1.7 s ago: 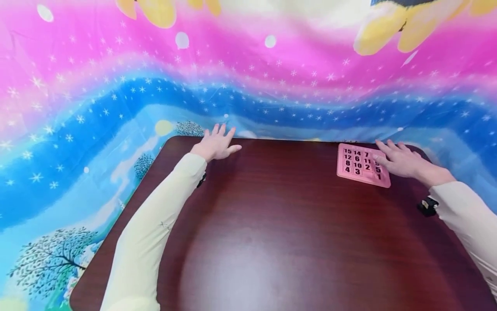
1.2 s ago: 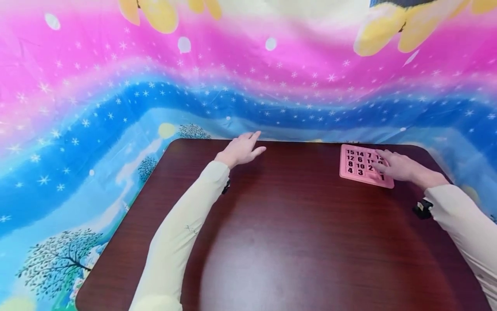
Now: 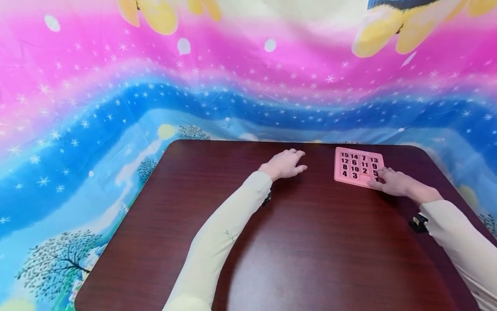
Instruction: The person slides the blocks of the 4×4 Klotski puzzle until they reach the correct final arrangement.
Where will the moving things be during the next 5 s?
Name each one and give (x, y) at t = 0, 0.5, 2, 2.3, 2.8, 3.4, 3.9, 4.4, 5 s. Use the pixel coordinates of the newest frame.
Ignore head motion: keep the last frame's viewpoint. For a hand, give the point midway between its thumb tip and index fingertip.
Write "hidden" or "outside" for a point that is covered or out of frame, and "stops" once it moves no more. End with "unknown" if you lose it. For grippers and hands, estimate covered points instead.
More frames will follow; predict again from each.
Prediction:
pink sliding number puzzle: (360, 168) (342, 173) (303, 197) (296, 206) (291, 215) stops
left hand: (309, 161) (319, 167) (289, 198) (279, 208) (275, 217) unknown
right hand: (377, 177) (360, 181) (322, 208) (316, 221) (313, 229) (304, 229) (303, 232) (305, 242) (303, 224)

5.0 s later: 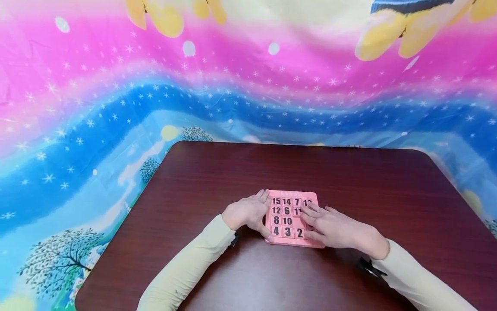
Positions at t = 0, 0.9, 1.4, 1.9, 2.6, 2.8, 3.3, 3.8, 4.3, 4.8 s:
right hand: (305, 226) (302, 236) (300, 233) (299, 221) (299, 220) (299, 223) (299, 224) (302, 221) (314, 215) (307, 216)

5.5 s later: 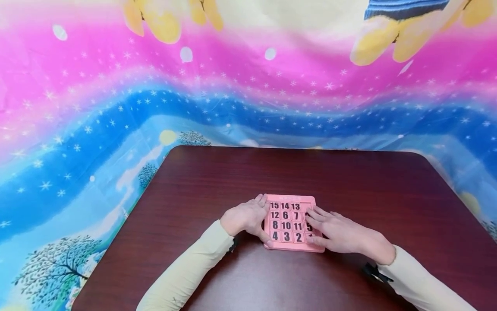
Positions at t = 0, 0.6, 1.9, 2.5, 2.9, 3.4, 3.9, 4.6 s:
right hand: (309, 229) (309, 226) (310, 242) (309, 231) (311, 233) (314, 255) (312, 250) (302, 255)

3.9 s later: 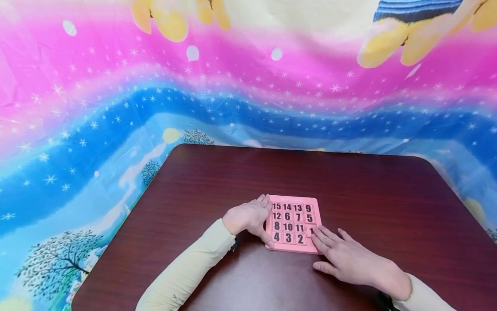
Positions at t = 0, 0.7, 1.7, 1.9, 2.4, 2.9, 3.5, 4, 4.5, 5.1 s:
right hand: (314, 252) (304, 256) (313, 256) (305, 255) (288, 257) (299, 257) (293, 253) (283, 253) (294, 253) (285, 242)

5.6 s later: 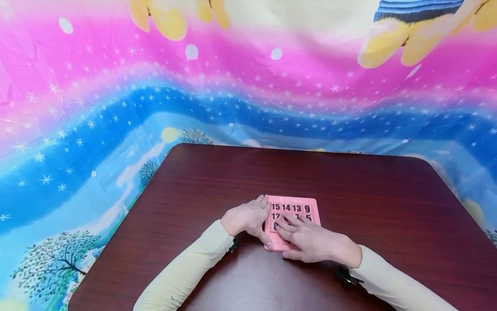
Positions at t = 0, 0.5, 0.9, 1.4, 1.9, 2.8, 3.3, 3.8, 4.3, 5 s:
right hand: (282, 242) (284, 256) (282, 238) (280, 230) (281, 240) (278, 218) (278, 228) (290, 219) (289, 220) (283, 219)

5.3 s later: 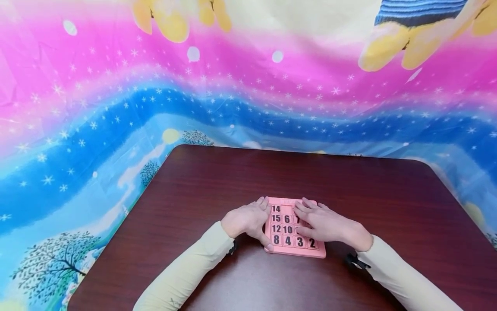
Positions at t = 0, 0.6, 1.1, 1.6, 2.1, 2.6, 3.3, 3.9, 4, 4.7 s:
right hand: (298, 221) (293, 221) (293, 217) (310, 220) (311, 223) (307, 223) (302, 223) (310, 230) (312, 232) (314, 234)

